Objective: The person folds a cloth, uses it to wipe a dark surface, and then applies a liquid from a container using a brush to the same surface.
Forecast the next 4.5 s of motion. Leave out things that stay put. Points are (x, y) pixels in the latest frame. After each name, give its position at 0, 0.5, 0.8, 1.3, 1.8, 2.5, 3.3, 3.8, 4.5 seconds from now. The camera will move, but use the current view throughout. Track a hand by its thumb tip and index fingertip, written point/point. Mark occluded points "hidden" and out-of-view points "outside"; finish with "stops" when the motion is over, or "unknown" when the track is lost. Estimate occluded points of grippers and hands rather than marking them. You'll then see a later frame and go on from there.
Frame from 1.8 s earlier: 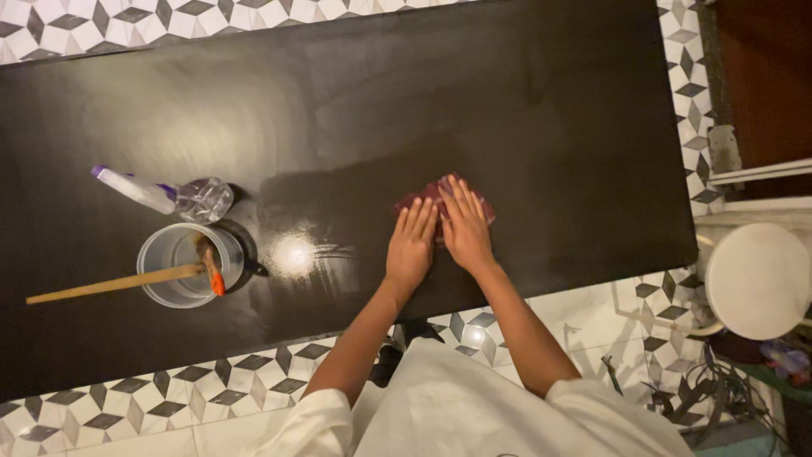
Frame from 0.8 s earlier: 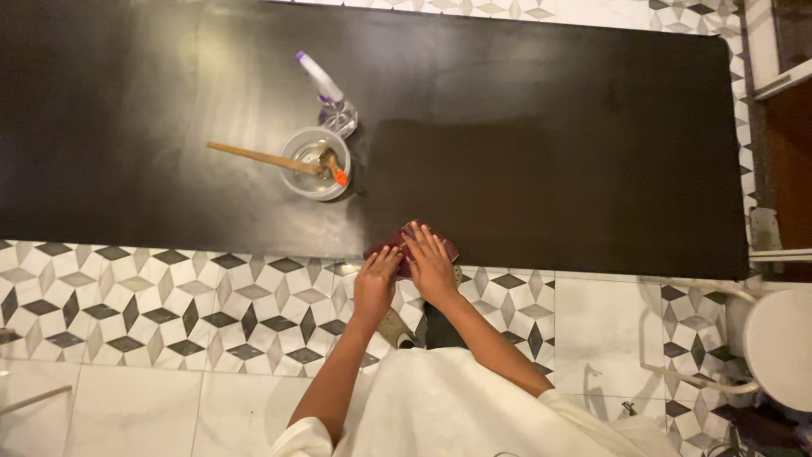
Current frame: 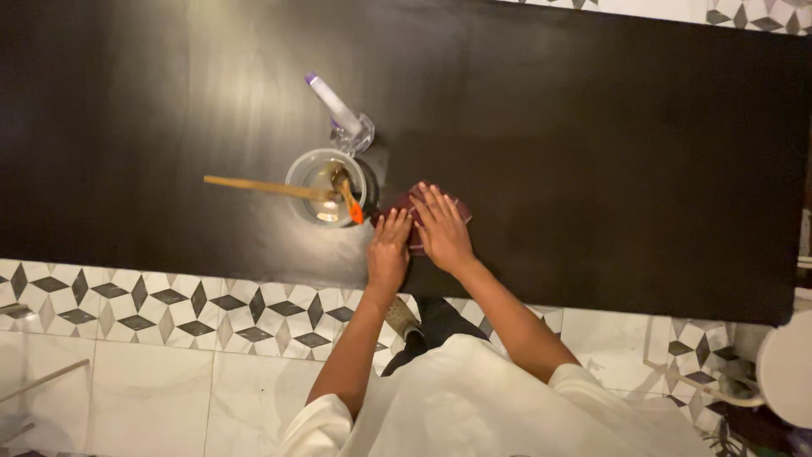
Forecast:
maroon striped cloth: (422, 216) (408, 177) (402, 214) (447, 290) (402, 278) (523, 295) (486, 275) (435, 292) (394, 259)
left hand: (402, 242)/(409, 216) (399, 215)/(395, 184) (397, 256)/(395, 227) (430, 314)/(438, 288) (387, 296)/(384, 270) (491, 303)/(511, 281) (425, 319)/(428, 298) (404, 308)/(402, 285) (374, 308)/(366, 283)
right hand: (418, 225)/(414, 196) (408, 188)/(396, 164) (401, 227)/(391, 210) (452, 299)/(446, 279) (398, 284)/(400, 256) (521, 288)/(538, 265) (456, 274)/(484, 244) (425, 309)/(417, 290) (381, 271)/(369, 251)

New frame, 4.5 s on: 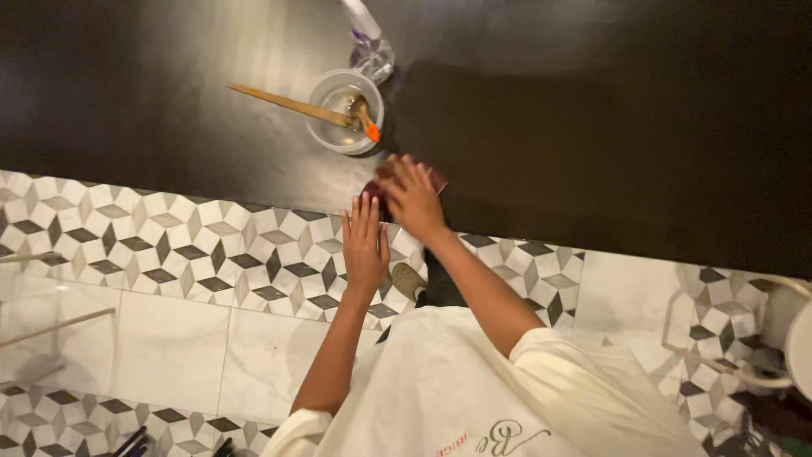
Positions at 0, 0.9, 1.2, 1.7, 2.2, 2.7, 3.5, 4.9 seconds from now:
maroon striped cloth: (403, 185) (487, 222) (563, 223) (576, 188) (583, 120) (586, 237) (417, 188) (437, 217)
left hand: (383, 227)/(374, 199) (426, 230)/(425, 202) (493, 237)/(504, 209) (531, 206)/(555, 173) (539, 143)/(559, 104) (541, 249)/(568, 221) (399, 233)/(389, 195) (423, 246)/(410, 221)
right hand: (391, 198)/(379, 176) (476, 232)/(468, 211) (547, 224)/(559, 200) (543, 199)/(554, 175) (554, 134)/(564, 105) (560, 244)/(574, 218) (405, 204)/(395, 170) (425, 234)/(414, 204)

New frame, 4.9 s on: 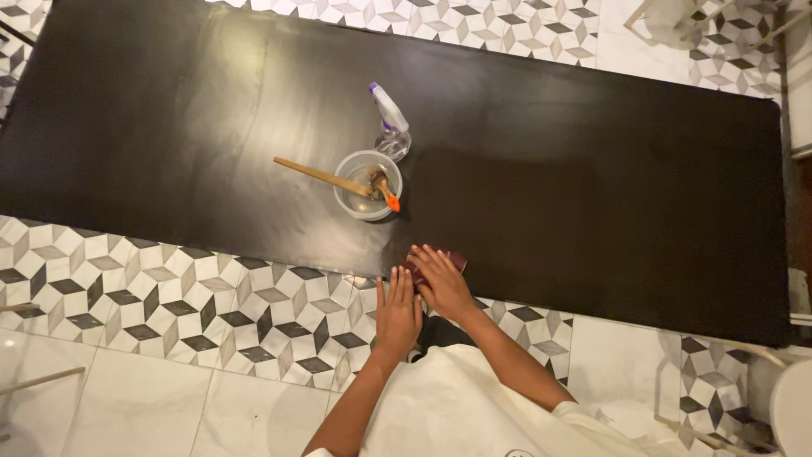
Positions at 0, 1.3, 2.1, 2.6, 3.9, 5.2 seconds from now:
maroon striped cloth: (433, 269) (434, 223) (469, 183) (416, 175) (397, 174) (397, 174)
clear spray bottle with white and purple head: (392, 128) (392, 128) (387, 131) (363, 138) (417, 112) (398, 119)
round clear plastic container: (368, 185) (372, 199) (418, 227) (418, 227) (413, 232) (401, 236)
long wooden-handled brush: (325, 176) (325, 176) (325, 176) (325, 176) (325, 176) (426, 209)
left hand: (417, 297)/(407, 272) (392, 162)/(357, 132) (398, 147)/(384, 129) (377, 147)/(362, 130) (427, 133)/(397, 89) (410, 277)/(361, 222)
right hand: (420, 285)/(411, 256) (426, 237)/(417, 208) (473, 181)/(478, 162) (422, 181)/(424, 167) (450, 245)/(451, 230) (421, 225)/(423, 216)

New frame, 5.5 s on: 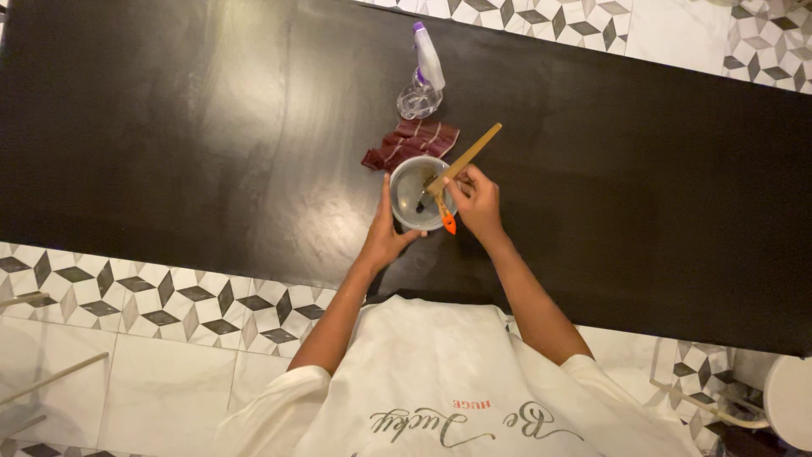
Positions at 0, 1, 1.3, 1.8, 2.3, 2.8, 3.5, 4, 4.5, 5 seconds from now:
round clear plastic container: (424, 193) (422, 183) (423, 184) (425, 191) (425, 190) (418, 190) (402, 188) stops
long wooden-handled brush: (461, 165) (444, 182) (451, 180) (449, 174) (448, 175) (442, 168) (445, 182) (539, 135) (541, 69) (515, 55)
left hand: (425, 235)/(383, 173) (429, 227)/(382, 169) (430, 225)/(389, 163) (428, 231)/(392, 169) (428, 232)/(392, 168) (422, 229)/(387, 165) (423, 250)/(399, 155) (441, 170)/(445, 141) (453, 159)/(442, 127) (468, 137)/(454, 100)
right hand: (447, 180)/(448, 176) (431, 192)/(428, 183) (430, 190)/(428, 181) (433, 183)/(429, 174) (430, 185)/(428, 176) (422, 181)/(421, 171) (423, 192)/(424, 185) (528, 136)/(528, 132) (524, 75)/(526, 67) (502, 62)/(500, 51)

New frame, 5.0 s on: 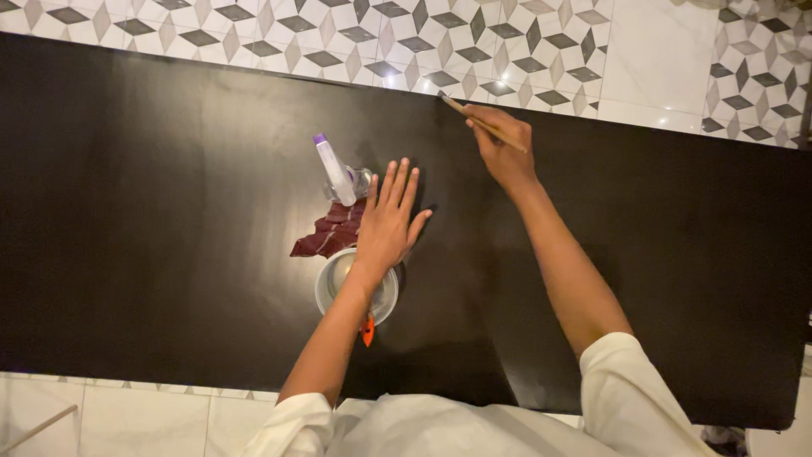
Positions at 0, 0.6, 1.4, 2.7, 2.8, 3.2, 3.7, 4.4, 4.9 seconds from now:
long wooden-handled brush: (483, 122) (479, 131) (476, 218) (498, 114) (497, 102) (492, 103) (489, 161) (487, 243) (493, 205)
left hand: (430, 211)/(412, 167) (422, 200)/(409, 163) (414, 200)/(408, 169) (417, 203)/(410, 171) (417, 202)/(410, 169) (418, 201)/(410, 168) (415, 201)/(408, 169) (414, 203)/(409, 171) (378, 350)/(295, 303)
right hand: (469, 121)/(467, 107) (464, 129)/(461, 117) (460, 219)/(452, 207) (482, 123)/(480, 113) (481, 112)/(478, 101) (479, 105)/(475, 94) (473, 161)/(467, 153) (471, 248)/(466, 238) (477, 212)/(473, 201)

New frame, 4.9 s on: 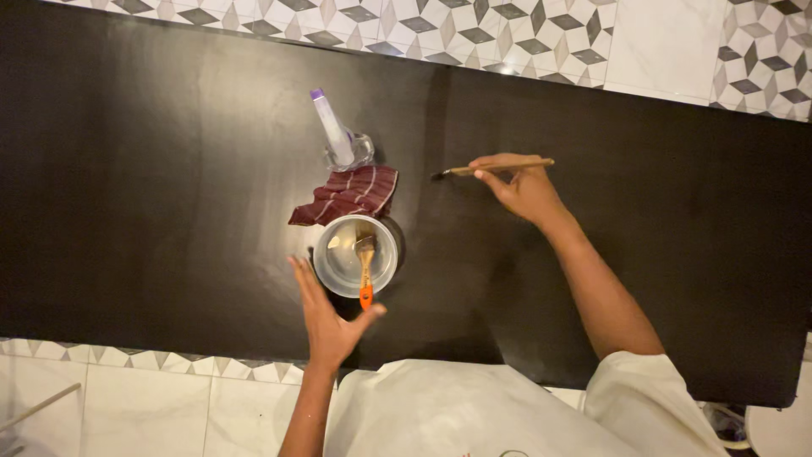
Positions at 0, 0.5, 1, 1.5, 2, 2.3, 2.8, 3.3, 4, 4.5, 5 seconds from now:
round clear plastic container: (355, 256) (366, 233) (377, 196) (382, 178) (382, 167) (376, 149) (371, 144) (366, 139) stops
long wooden-handled brush: (494, 168) (502, 131) (500, 98) (499, 77) (491, 94) (485, 101) (492, 72) (485, 22) (476, 150) (501, 133) (502, 46)
left hand: (381, 306)/(301, 258) (380, 270)/(314, 239) (389, 236)/(330, 195) (393, 222)/(333, 176) (382, 200)/(351, 144) (425, 171)/(367, 102) (417, 163)/(394, 99) (414, 156)/(392, 95) stops
right hand: (478, 174)/(475, 164) (487, 136)/(485, 126) (485, 104)/(483, 94) (485, 83)/(483, 73) (477, 99)/(475, 91) (468, 108)/(467, 99) (480, 83)/(477, 73) (472, 26)/(469, 11) (466, 153)/(458, 140) (488, 141)/(485, 131) (492, 49)/(489, 34)

